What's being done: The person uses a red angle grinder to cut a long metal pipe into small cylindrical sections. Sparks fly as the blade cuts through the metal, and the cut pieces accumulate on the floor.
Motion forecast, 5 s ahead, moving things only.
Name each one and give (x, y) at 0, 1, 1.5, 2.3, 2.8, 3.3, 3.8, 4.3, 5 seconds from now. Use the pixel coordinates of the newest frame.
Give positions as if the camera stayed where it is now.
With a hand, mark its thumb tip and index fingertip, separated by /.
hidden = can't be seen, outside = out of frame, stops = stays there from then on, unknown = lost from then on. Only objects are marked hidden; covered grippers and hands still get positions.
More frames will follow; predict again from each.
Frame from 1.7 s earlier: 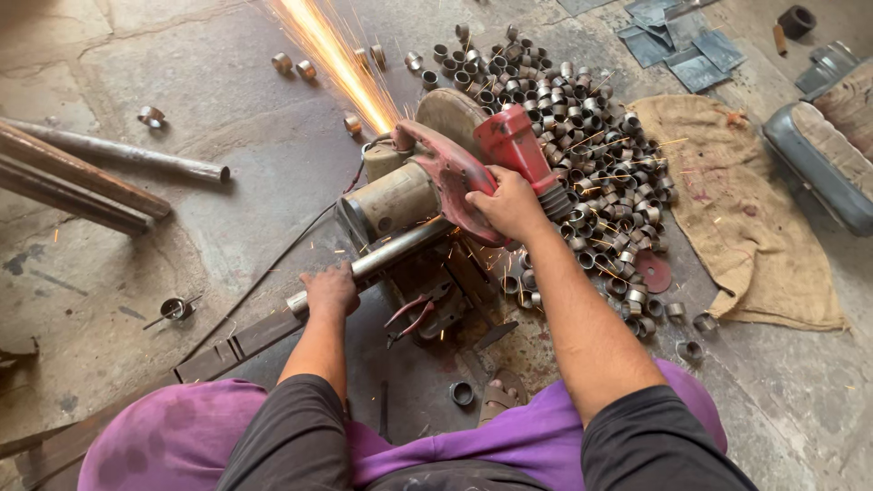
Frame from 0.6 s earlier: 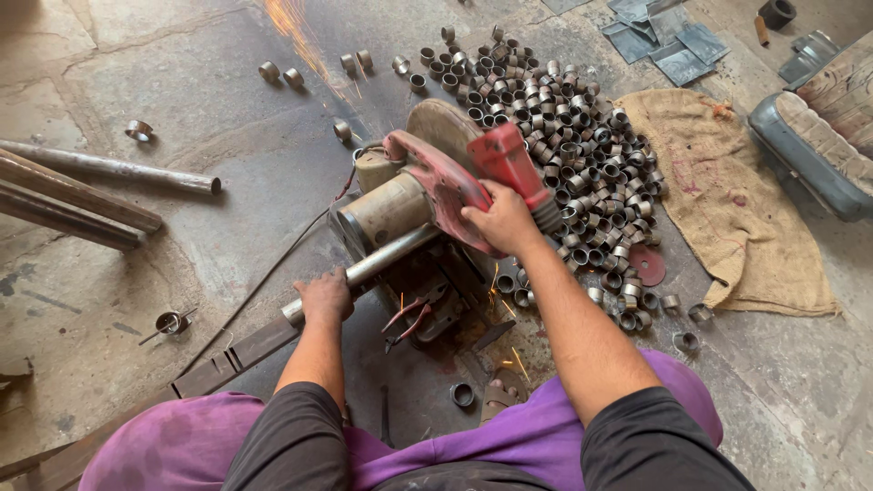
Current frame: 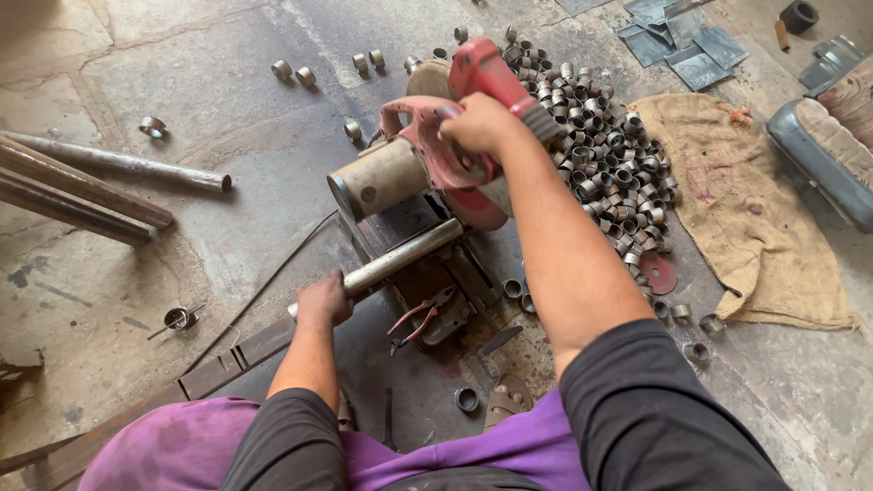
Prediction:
red chop saw: (436, 147) (429, 138) (420, 132) (408, 119) (413, 127) (413, 125) (413, 126) (413, 134) (416, 149)
short shiny steel pipe: (377, 269) (381, 264) (349, 260) (391, 230) (351, 260) (373, 262) stops
left hand: (349, 303)/(337, 278) (353, 297)/(345, 273) (317, 299)/(310, 269) (374, 252)/(374, 230) (316, 298)/(311, 268) (340, 294)/(341, 266) (353, 296)/(343, 271) (351, 293)/(348, 265) (347, 289)/(345, 264)
right hand: (447, 133)/(450, 132) (433, 121)/(436, 120) (426, 111)/(434, 109) (412, 79)/(423, 81) (411, 88)/(429, 86) (417, 93)/(430, 95) (418, 97)/(430, 96) (422, 110)/(433, 108) (432, 137)/(434, 137)

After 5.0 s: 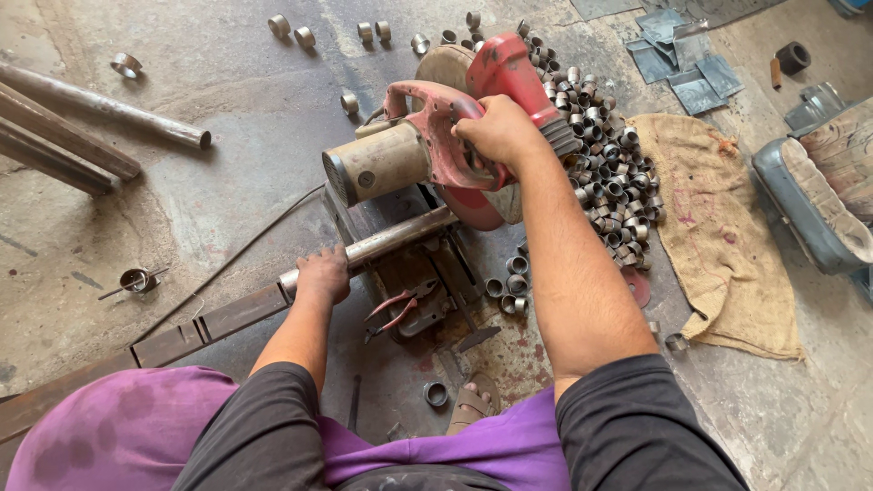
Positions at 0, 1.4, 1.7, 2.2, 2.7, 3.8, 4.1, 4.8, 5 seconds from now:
red chop saw: (439, 140) (438, 144) (438, 145) (438, 147) (441, 151) (444, 159) (448, 163) (448, 169) (449, 171)
right hand: (459, 131)/(459, 130) (453, 134)/(456, 131) (454, 135)/(456, 133) (453, 141)/(459, 138) (454, 149)/(461, 146) (464, 172)/(470, 162) (467, 180)/(472, 167) (470, 192)/(475, 172) (470, 195)/(476, 175)

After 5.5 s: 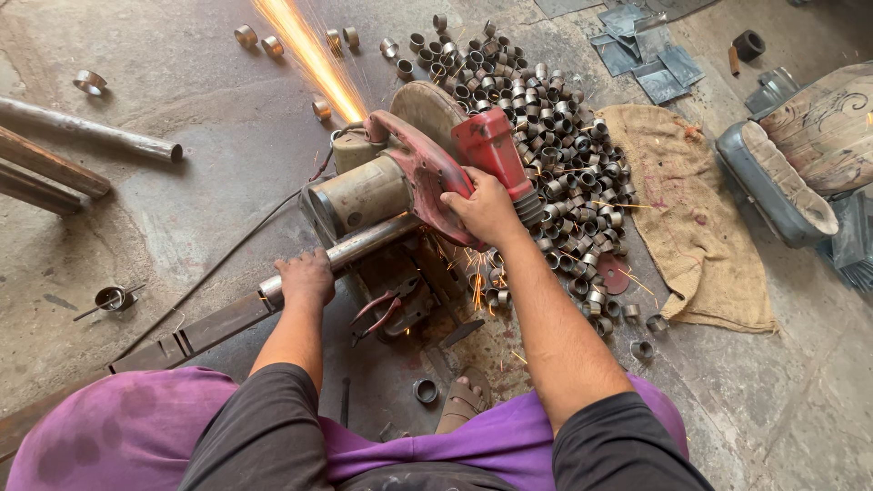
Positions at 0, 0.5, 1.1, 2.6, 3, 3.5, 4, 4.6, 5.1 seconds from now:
red chop saw: (421, 172) (427, 175) (428, 167) (412, 127) (415, 128) (418, 138) stops
short shiny steel pipe: (351, 251) (353, 252) (354, 250) (364, 241) stops
left hand: (318, 275)/(316, 255) (321, 276)/(321, 251) (324, 280)/(323, 256) (331, 272)/(320, 251) (334, 268)/(319, 250) (333, 269)/(320, 253) (327, 270)/(319, 256) stops
right hand: (445, 196)/(449, 176) (447, 200)/(452, 182) (456, 187)/(459, 174) (424, 107)/(429, 105) (431, 111)/(435, 110) (434, 127)/(439, 129) stops

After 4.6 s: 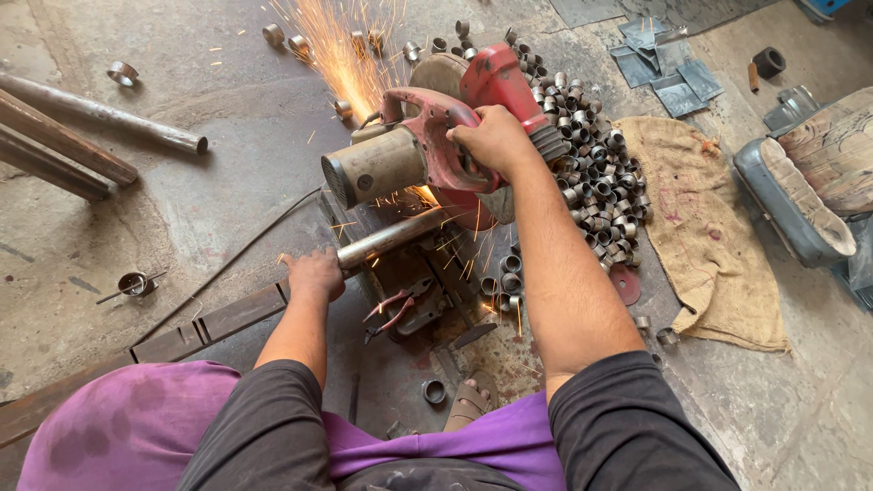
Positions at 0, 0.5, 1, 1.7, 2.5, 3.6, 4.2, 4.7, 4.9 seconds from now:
red chop saw: (436, 145) (437, 145) (439, 147) (438, 153) (442, 160) (442, 170) (443, 174) stops
right hand: (453, 136)/(458, 138) (453, 139)/(459, 142) (454, 143)/(460, 145) (454, 154)/(464, 153) (459, 170)/(467, 166) (465, 191)/(471, 179) (466, 198)/(472, 184) (466, 200)/(473, 187) (469, 207)/(476, 191)

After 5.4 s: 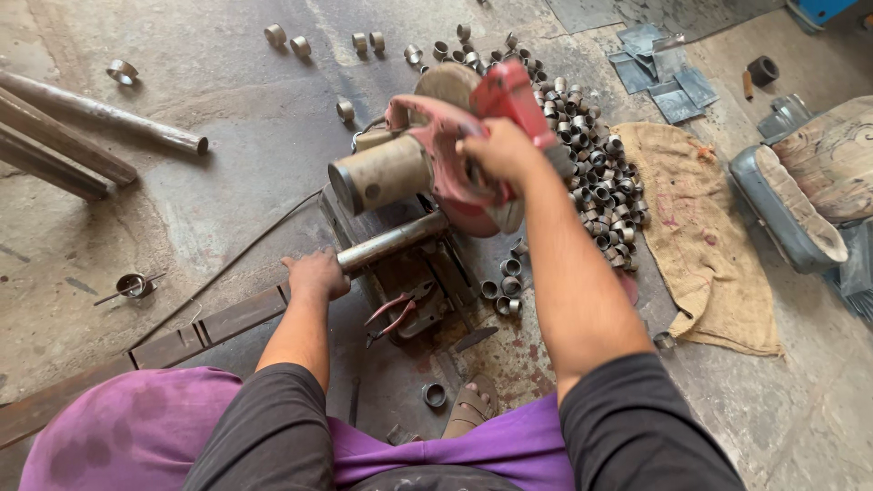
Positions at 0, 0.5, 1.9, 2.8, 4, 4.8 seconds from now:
red chop saw: (442, 153) (434, 123) (422, 114) (428, 136) (429, 141) (432, 143)
short shiny steel pipe: (375, 247) (375, 244) (389, 235) stops
left hand: (340, 280)/(328, 255) (332, 276)/(322, 257) (343, 269)/(346, 242) (354, 265)/(340, 249) (345, 264)/(340, 255) (340, 261)/(338, 249)
right hand: (463, 149)/(461, 147) (443, 91)/(459, 92) (432, 78)/(443, 85) (447, 126)/(450, 131) (441, 130)/(450, 132) (442, 134)/(452, 137)

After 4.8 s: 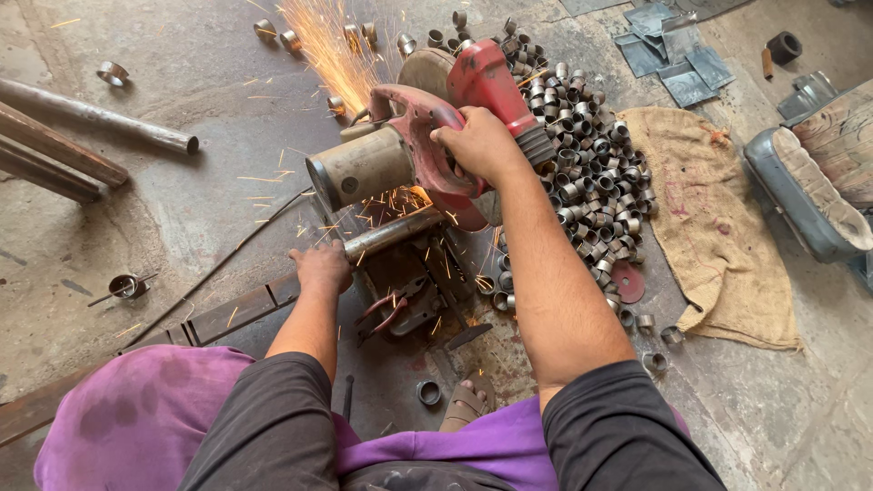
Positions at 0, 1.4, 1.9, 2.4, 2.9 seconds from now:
red chop saw: (423, 145) (426, 155) (427, 161) (427, 167) (429, 172)
right hand: (433, 136)/(444, 137) (445, 164)/(454, 159) (449, 177)/(456, 163) (451, 186)/(459, 169) (453, 195)/(460, 178)

